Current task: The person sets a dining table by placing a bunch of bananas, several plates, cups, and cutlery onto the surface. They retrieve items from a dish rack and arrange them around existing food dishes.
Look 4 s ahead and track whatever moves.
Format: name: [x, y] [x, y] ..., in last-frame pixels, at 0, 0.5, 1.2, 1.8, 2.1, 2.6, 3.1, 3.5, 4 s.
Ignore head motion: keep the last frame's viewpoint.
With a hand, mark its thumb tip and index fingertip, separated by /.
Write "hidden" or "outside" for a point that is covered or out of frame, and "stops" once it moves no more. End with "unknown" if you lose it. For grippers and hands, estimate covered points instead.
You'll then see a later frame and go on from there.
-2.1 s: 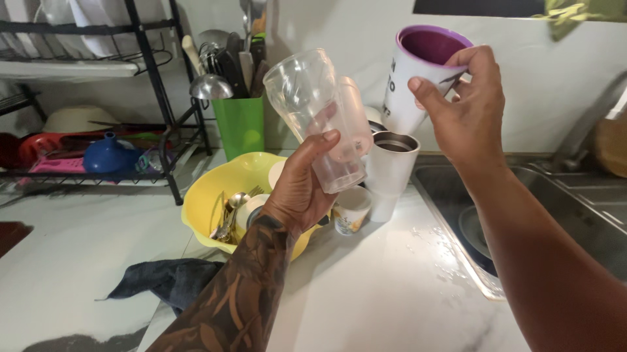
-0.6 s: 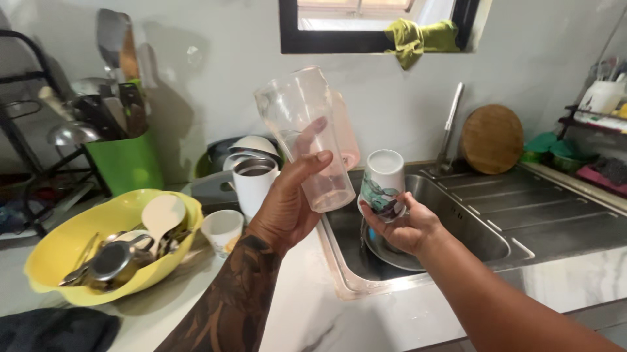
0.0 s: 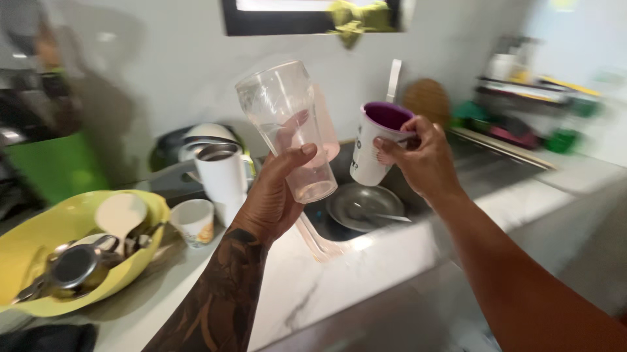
tall clear plastic glass: [287, 130] [522, 234] hidden hidden hidden hidden hidden hidden hidden
frosted pinkish plastic cup: [324, 125] [624, 271] hidden hidden hidden hidden hidden hidden hidden
white printed cup with purple interior: [380, 142] outside hidden hidden hidden hidden hidden hidden hidden
left hand: [307, 147]/[305, 115] [571, 301]/[565, 215] unknown
right hand: [376, 142]/[396, 137] outside unknown

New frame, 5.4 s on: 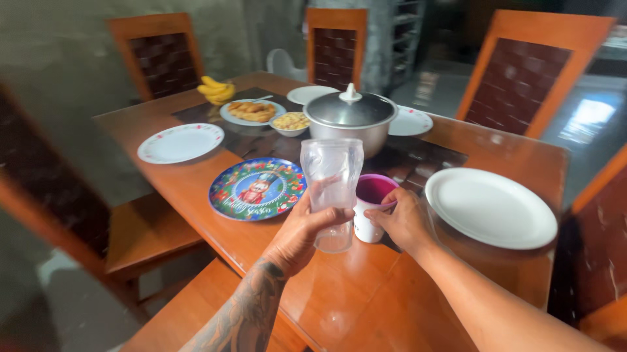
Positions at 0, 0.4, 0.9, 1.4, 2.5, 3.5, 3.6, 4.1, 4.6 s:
tall clear plastic glass: [332, 194] [312, 173] [323, 172] [343, 216] [339, 221] stops
frosted pinkish plastic cup: [333, 181] [328, 160] [420, 180] [406, 234] [395, 233] stops
left hand: [342, 211]/[341, 178] [327, 197]/[345, 166] [350, 194]/[332, 173] [363, 250]/[341, 214] [244, 229]/[241, 220] [171, 166]/[166, 160] [170, 161]/[165, 155] [179, 155]/[176, 157] [284, 158]/[289, 153]
right hand: [367, 214]/[386, 205] [373, 148]/[388, 129] [417, 169]/[443, 132] [401, 250]/[427, 200] [308, 175]/[306, 166] [268, 233]/[268, 218] [266, 237]/[267, 222] [265, 234]/[271, 225] [288, 156]/[291, 154]

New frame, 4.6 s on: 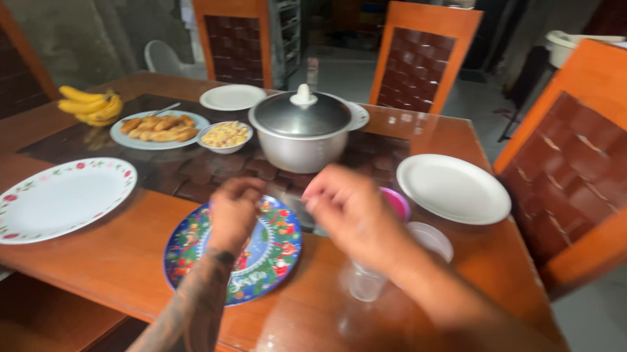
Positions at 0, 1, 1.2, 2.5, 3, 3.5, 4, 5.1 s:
left hand: [256, 193]/[260, 186] [357, 272]/[324, 249] [471, 279]/[459, 246] outside outside unknown
right hand: [310, 206]/[312, 202] [459, 257]/[456, 235] [480, 265]/[476, 260] outside outside unknown

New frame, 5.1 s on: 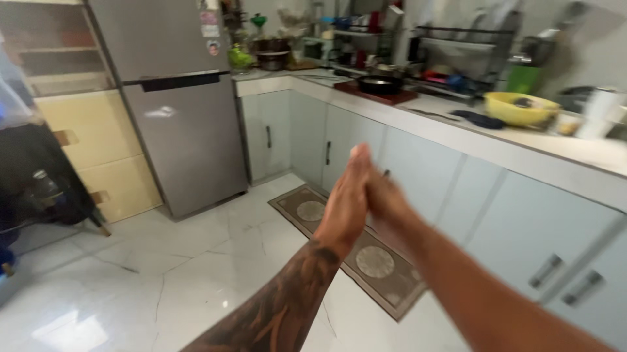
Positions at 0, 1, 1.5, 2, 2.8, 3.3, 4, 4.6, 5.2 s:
bunch of spoons and forks: hidden hidden hidden hidden [521, 84] [533, 75] stops
left hand: [354, 149]/[366, 142] [466, 78]/[473, 77] [509, 67]/[514, 67] [511, 69]/[514, 68] [533, 80]/[535, 85] [533, 77]/[536, 78] [541, 79]/[543, 81] [541, 79]/[544, 82] [539, 75]/[542, 75]
right hand: [366, 152]/[352, 168] [467, 81]/[465, 83] [515, 73]/[512, 76] [514, 92]/[516, 91] [532, 77]/[533, 78] [552, 105]/[553, 107] [573, 87]/[575, 92] [554, 81]/[552, 84] [557, 78]/[552, 78]

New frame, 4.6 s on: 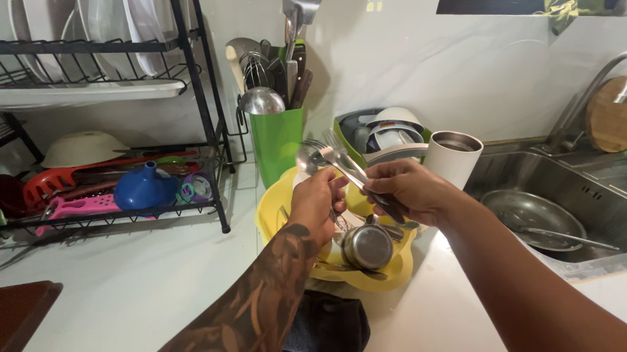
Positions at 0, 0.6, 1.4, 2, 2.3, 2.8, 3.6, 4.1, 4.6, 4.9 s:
bunch of spoons and forks: [313, 171] [309, 164] [301, 183] [302, 186] [297, 183] [289, 182] [308, 173] [326, 175] [309, 186] [283, 178]
left hand: [328, 171]/[335, 175] [313, 159]/[319, 157] [311, 186]/[320, 186] [318, 194]/[327, 194] [312, 190]/[321, 191] [302, 187]/[310, 185] [323, 177]/[328, 178] [361, 156]/[366, 173] [330, 187]/[337, 201] [303, 172]/[305, 190]
right hand: [368, 182]/[363, 186] [375, 177]/[360, 176] [371, 191]/[359, 189] [368, 215]/[376, 213] [370, 218]/[371, 220] [381, 220]/[384, 213] [462, 161]/[476, 177] [370, 239]/[382, 214] [385, 199]/[379, 207] [362, 199]/[367, 200]

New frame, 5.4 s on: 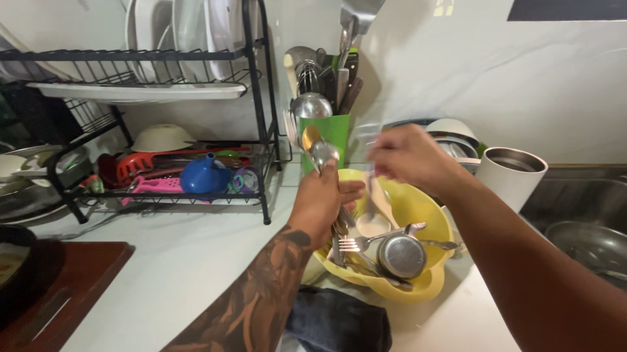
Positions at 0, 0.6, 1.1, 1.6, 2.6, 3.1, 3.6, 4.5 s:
bunch of spoons and forks: [321, 162] [315, 172] [323, 194] [329, 180] [305, 192] [308, 179] [317, 196] [336, 202]
gold spoon: hidden hidden hidden hidden [329, 188] [355, 155] hidden hidden
left hand: [330, 159]/[346, 170] [334, 178]/[329, 191] [334, 199]/[341, 212] [350, 187]/[350, 196] [324, 196]/[329, 205] [322, 185]/[328, 205] [341, 206]/[337, 214] [365, 189]/[380, 220]
right hand: [376, 160]/[380, 168] [369, 249]/[367, 238] [370, 206]/[368, 203] [365, 167]/[365, 179] [337, 177]/[340, 178] [376, 129]/[378, 136] [370, 217]/[361, 215] [411, 197]/[413, 186]

